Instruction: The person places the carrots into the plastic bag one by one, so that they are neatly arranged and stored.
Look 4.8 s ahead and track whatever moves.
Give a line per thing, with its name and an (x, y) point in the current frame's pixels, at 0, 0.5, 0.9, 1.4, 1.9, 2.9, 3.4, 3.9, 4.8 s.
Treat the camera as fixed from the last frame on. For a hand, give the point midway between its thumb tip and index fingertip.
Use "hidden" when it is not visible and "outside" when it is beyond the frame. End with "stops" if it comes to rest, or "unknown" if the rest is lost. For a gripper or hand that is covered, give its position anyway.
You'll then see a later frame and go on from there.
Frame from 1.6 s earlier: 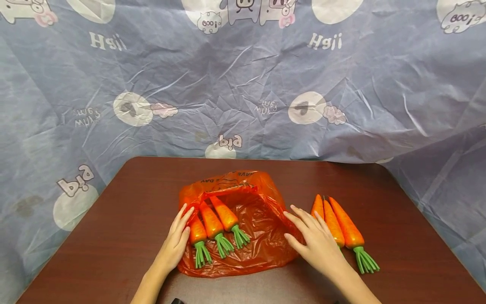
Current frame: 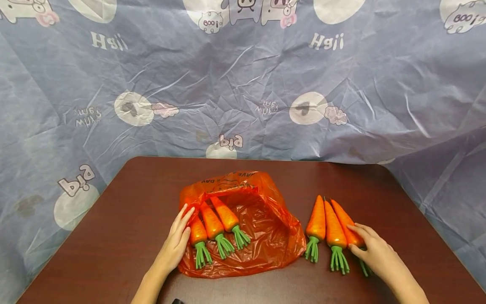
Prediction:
orange carrot with green top: (350, 231) (353, 230) (344, 226) (314, 229) (285, 238) (252, 223) (245, 213) stops
right hand: (354, 236) (357, 237) (348, 235) (319, 242) (294, 255) (257, 232) (249, 221) (244, 213) (243, 213)

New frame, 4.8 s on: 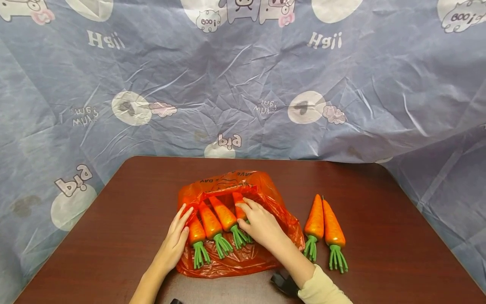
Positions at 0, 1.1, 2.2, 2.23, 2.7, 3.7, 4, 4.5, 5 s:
orange carrot with green top: (334, 232) (334, 232) (333, 231) (333, 231) (333, 232) (326, 223) (308, 229) (281, 244) (268, 229)
right hand: (242, 213) (284, 214) (336, 231) (336, 232) (336, 236) (332, 230) (315, 238) (287, 255) (273, 237)

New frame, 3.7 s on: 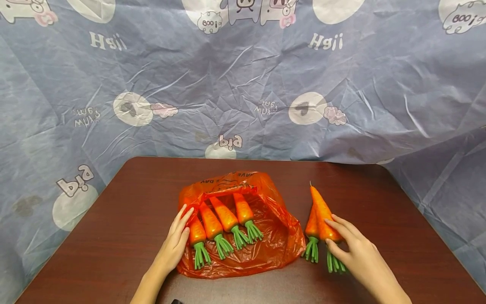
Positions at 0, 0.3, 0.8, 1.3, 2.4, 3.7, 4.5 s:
orange carrot with green top: (327, 224) (308, 230) (281, 245) (268, 230) (257, 208) (261, 209) (261, 209)
right hand: (332, 231) (315, 239) (287, 255) (273, 238) (260, 215) (305, 222) (317, 228)

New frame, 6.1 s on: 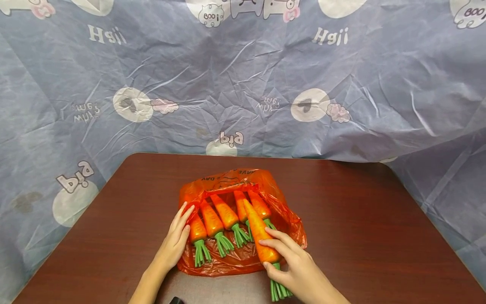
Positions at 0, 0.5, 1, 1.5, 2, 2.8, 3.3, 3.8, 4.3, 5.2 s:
orange carrot with green top: (263, 240) (250, 231) (242, 221) (237, 212) (236, 209) (240, 208) (244, 208) (245, 212) stops
right hand: (267, 254) (254, 242) (244, 229) (238, 219) (237, 214) (242, 210) (245, 213) (245, 215) (251, 218) (333, 202)

